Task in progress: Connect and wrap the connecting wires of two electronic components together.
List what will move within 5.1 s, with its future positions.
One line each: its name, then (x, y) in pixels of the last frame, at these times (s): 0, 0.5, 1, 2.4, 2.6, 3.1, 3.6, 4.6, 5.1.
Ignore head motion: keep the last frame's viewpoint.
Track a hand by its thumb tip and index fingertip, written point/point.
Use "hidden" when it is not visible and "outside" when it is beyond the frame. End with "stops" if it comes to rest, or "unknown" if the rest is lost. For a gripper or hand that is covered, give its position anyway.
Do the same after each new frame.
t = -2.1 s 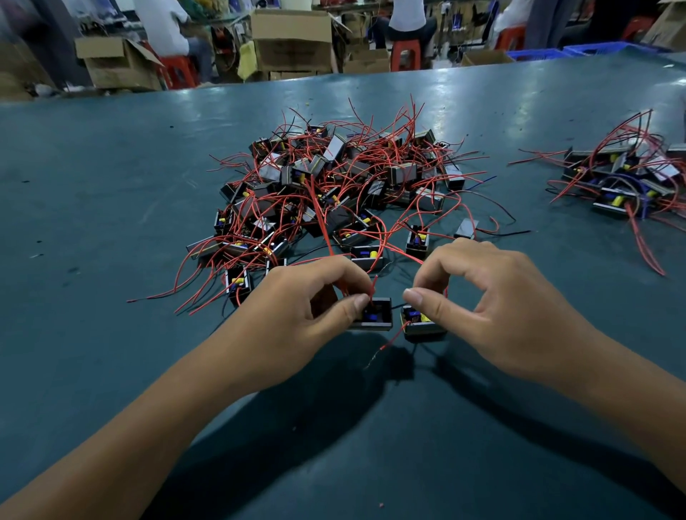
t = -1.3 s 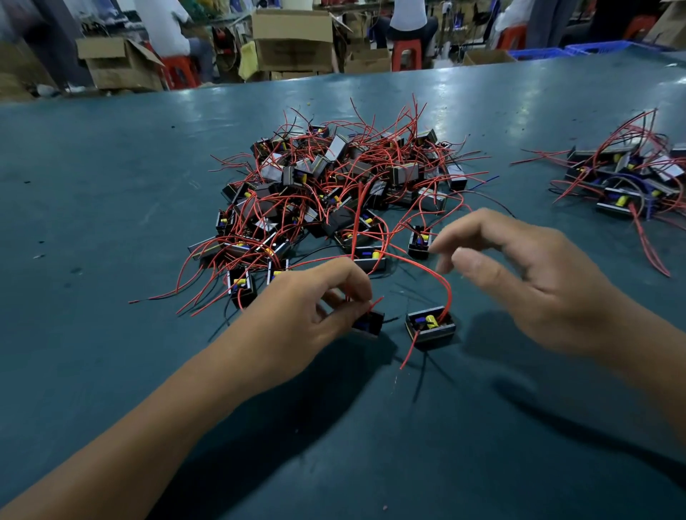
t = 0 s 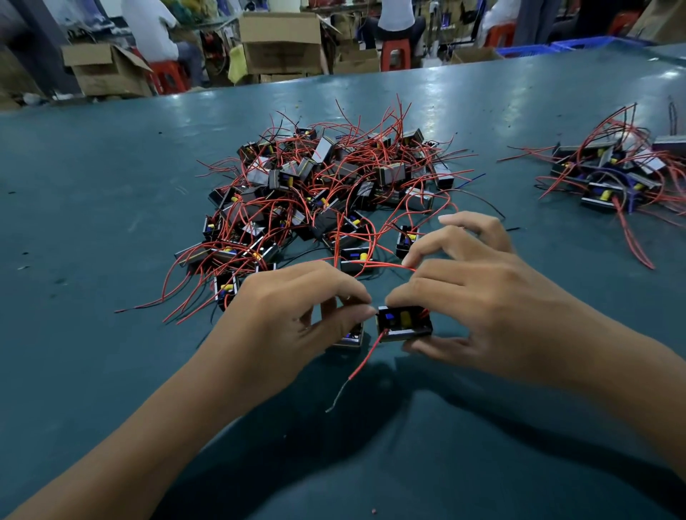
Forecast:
black electronic module with red wires: (344, 331) (343, 332) (336, 333) (349, 332) (348, 333) (353, 330) (350, 329) (365, 333) (366, 335)
black electronic module with red wires: (404, 322) (406, 326) (406, 345) (427, 324) (428, 328) (421, 321) (411, 336) (414, 335) (430, 332)
left hand: (367, 302)/(360, 300) (361, 321)/(360, 319) (370, 330)/(370, 328) (359, 309)/(356, 302) (356, 304)/(354, 308) (383, 316)/(353, 304) (361, 300)/(355, 303) (371, 303)/(369, 311) (367, 300)/(366, 312)
right hand: (401, 332)/(394, 300) (396, 341)/(392, 302) (409, 315)/(390, 310) (400, 306)/(393, 300) (404, 306)/(404, 308) (388, 299)/(388, 302) (375, 295)/(375, 302) (372, 296)/(377, 304) (394, 274)/(378, 276)

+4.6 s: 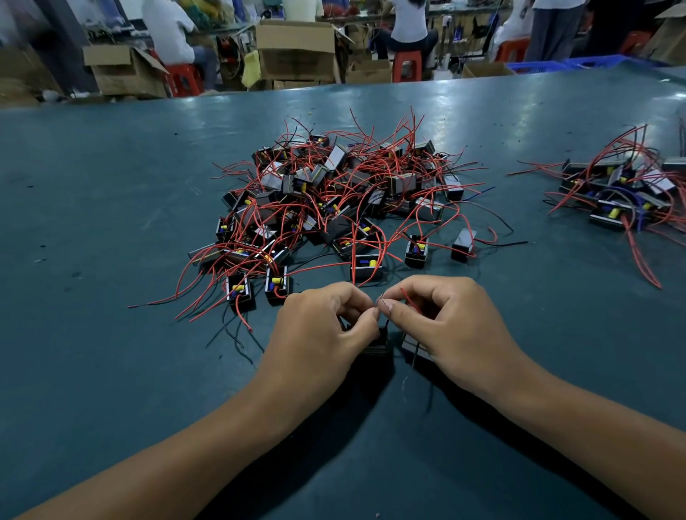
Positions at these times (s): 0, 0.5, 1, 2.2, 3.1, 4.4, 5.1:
black electronic module with red wires: (419, 344) (435, 341) (421, 344) (416, 331) (413, 333) (412, 339) (414, 338)
left hand: (378, 310)/(376, 319) (375, 308)/(373, 319) (378, 310)/(376, 319) (378, 301)/(372, 308) (363, 313)/(370, 308) (368, 323)/(363, 340) (373, 319)/(371, 314)
right hand: (380, 304)/(384, 312) (402, 283)/(386, 285) (389, 302)/(389, 310) (383, 318)/(377, 322) (377, 328)/(377, 329) stops

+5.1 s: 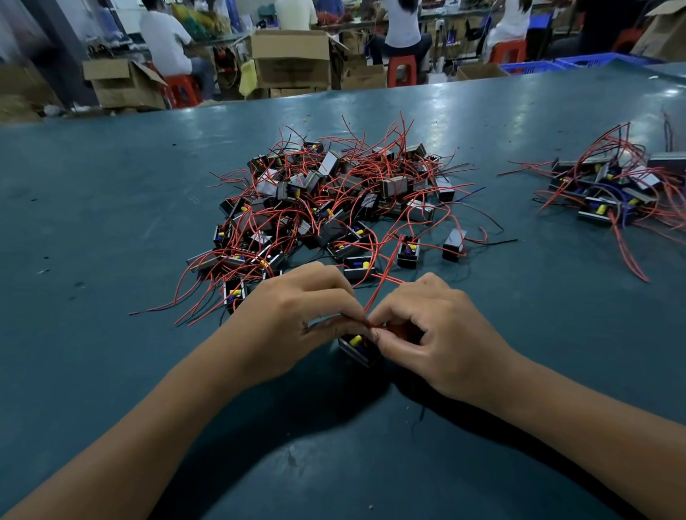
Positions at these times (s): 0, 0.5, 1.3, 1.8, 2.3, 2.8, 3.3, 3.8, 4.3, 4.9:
black electronic module with red wires: (358, 347) (361, 345) (367, 345) (371, 336) (363, 341) (360, 341) (363, 340) (366, 342) (367, 342) (373, 339)
black electronic module with red wires: (405, 336) (406, 332) (411, 323) (416, 331) (426, 334) (437, 347) (427, 342) (429, 342) (427, 334) (425, 328)
left hand: (365, 318)/(363, 314) (369, 314)/(361, 327) (352, 323)/(365, 321) (377, 323)/(375, 318) (368, 320)/(360, 323) (364, 333)/(366, 330) (390, 344)/(385, 340) (387, 326)/(386, 315) (384, 324)/(388, 307) (377, 312)/(375, 310)
right hand: (372, 330)/(372, 330) (371, 323)/(373, 326) (373, 318)/(377, 321) (384, 309)/(384, 316) (397, 293)/(395, 295) (414, 370)/(406, 366) (397, 306)/(407, 309) (395, 310)/(401, 321) (388, 314)/(387, 322) (388, 313)/(391, 322)

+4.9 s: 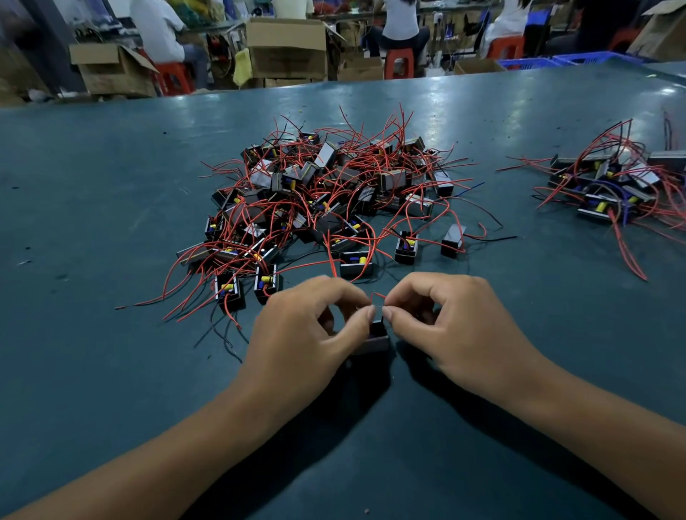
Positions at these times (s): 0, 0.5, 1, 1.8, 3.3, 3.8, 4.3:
black electronic module with red wires: (370, 338) (365, 342) (363, 349) (369, 352) (371, 348) (363, 349) (368, 352)
left hand: (374, 310)/(372, 308) (369, 301)/(364, 331) (363, 312)/(370, 304) (375, 315)/(368, 323) (373, 306)/(363, 309) (356, 302)/(361, 327) (366, 314)/(371, 300)
right hand: (386, 311)/(389, 320) (380, 321)/(382, 326) (381, 325)/(384, 328) (382, 320)/(380, 318) (385, 314)/(384, 318) (379, 312)/(381, 320) (381, 318)/(381, 323)

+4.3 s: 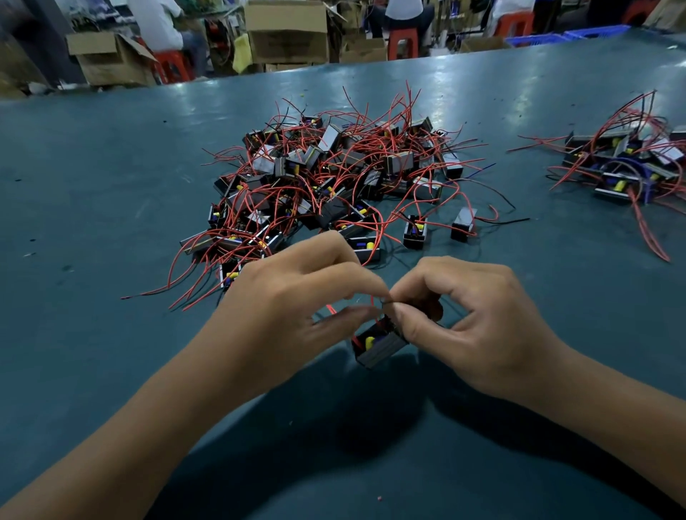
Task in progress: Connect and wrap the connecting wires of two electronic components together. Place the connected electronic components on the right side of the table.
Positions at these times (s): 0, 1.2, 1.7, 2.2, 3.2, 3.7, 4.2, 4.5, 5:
black electronic module with red wires: (378, 341) (379, 321) (377, 325) (360, 333) (349, 324) (361, 273) (384, 266) (389, 275) (564, 122)
black electronic module with red wires: (426, 311) (435, 313) (428, 340) (442, 329) (438, 316) (423, 275) (434, 264) (437, 271) (606, 119)
left hand: (376, 302)/(381, 288) (380, 299)/(378, 312) (387, 301)/(387, 300) (366, 325)/(368, 319) (351, 321)/(344, 313) (367, 289)/(363, 262) (390, 285)/(379, 252) (397, 298)/(375, 245) (390, 299)/(385, 266)
right hand: (392, 306)/(392, 312) (399, 275)/(410, 293) (399, 286)/(398, 293) (400, 312)/(402, 311) (419, 310)/(426, 273) (408, 276)/(419, 248) (408, 267)/(407, 238) (395, 284)/(398, 264) (545, 134)/(564, 129)

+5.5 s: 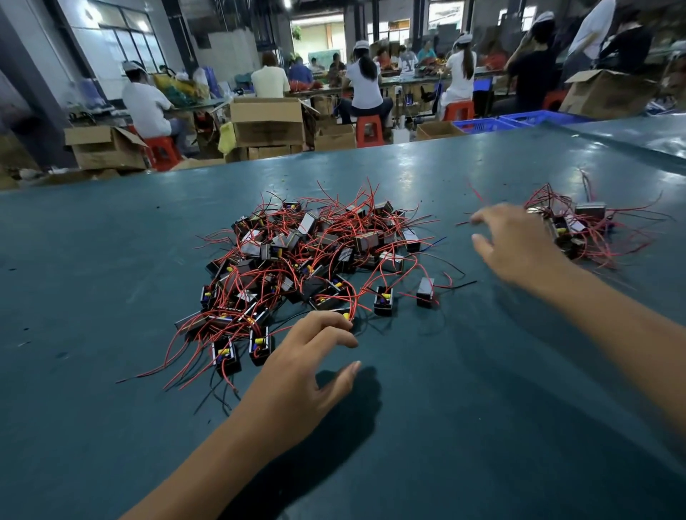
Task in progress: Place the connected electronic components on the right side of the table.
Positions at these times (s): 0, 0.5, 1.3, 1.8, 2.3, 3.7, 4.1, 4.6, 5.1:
black electronic module with grey side and red wires: (426, 292) (417, 289) (362, 371) (364, 374) (371, 365) (376, 353) (367, 351) (374, 365) (380, 373)
left hand: (362, 363)/(358, 344) (357, 362)/(354, 347) (357, 355)/(363, 352) (357, 359)/(353, 358) (357, 351)/(359, 351) (365, 355)/(343, 329) (362, 352)/(362, 354) (370, 361)/(376, 354) (372, 364)/(377, 360)
right hand: (477, 235)/(475, 217) (423, 302)/(416, 285) (390, 390)/(368, 316) (386, 393)/(367, 328) (384, 355)/(371, 339) (384, 342)/(373, 348) (378, 344)/(369, 329) (370, 376)/(373, 366) (377, 375)/(382, 372)

